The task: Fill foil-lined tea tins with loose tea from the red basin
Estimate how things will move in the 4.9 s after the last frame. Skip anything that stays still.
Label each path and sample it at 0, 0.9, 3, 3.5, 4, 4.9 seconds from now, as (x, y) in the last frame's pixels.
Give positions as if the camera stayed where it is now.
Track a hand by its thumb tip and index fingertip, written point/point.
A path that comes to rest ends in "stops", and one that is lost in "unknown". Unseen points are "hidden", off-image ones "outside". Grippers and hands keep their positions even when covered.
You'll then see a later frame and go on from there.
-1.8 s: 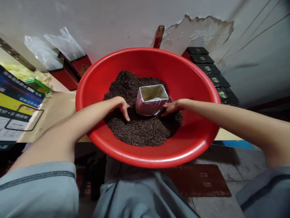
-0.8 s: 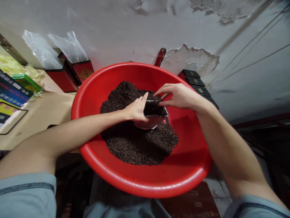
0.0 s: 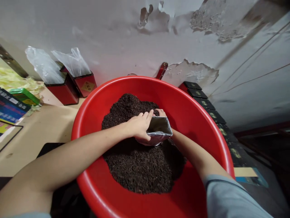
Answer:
right hand: (152, 114)/(155, 109) (159, 96)/(161, 95) unknown

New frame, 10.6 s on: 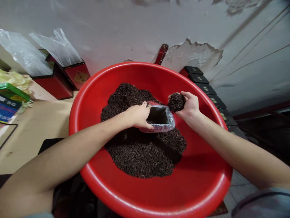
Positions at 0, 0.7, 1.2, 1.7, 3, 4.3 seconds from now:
foil-lined red tea tin: (158, 118) (157, 119) (155, 119) stops
left hand: (153, 129)/(150, 108) (153, 128)/(149, 106) (132, 135)/(136, 107) (126, 135)/(130, 128) (129, 147)/(130, 128) (153, 114)/(161, 114)
right hand: (178, 90)/(174, 97) (159, 115)/(159, 116) (170, 113)/(174, 113) (151, 167)/(137, 154) (154, 129)/(150, 103) (161, 125)/(155, 97)

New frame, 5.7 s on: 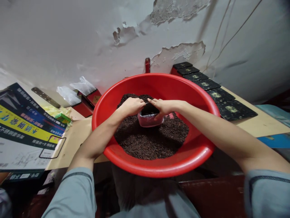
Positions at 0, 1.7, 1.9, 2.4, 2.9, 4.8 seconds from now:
right hand: (154, 120)/(147, 99) (154, 121)/(146, 99) (154, 121)/(147, 98) (154, 121)/(146, 99) (156, 120)/(148, 99) (149, 173)/(148, 166)

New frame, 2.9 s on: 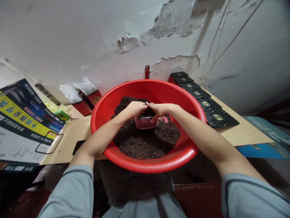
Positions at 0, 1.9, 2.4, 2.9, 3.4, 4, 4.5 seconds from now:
flat red and gold tin lid: hidden hidden (185, 107) (135, 101) (142, 105) stops
left hand: (144, 111)/(145, 111) (130, 115)/(132, 112) (135, 122)/(136, 106) (137, 130)/(138, 112) (131, 135)/(135, 123) (128, 154)/(139, 139) (128, 157)/(137, 150)
right hand: (151, 123)/(145, 103) (141, 171)/(140, 165) (194, 112)/(195, 105) (139, 94)/(139, 92) (139, 141)/(133, 139) (157, 159)/(140, 149) (154, 156)/(142, 154)

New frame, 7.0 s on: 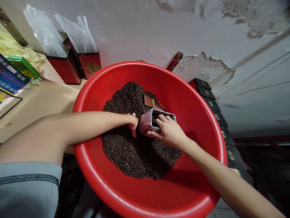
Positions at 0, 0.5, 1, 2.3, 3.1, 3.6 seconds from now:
right hand: (148, 130)/(155, 123) (150, 132)/(156, 123) (176, 108)/(172, 111) (196, 96)/(188, 105) (188, 102)/(182, 109) (195, 99)/(189, 107)

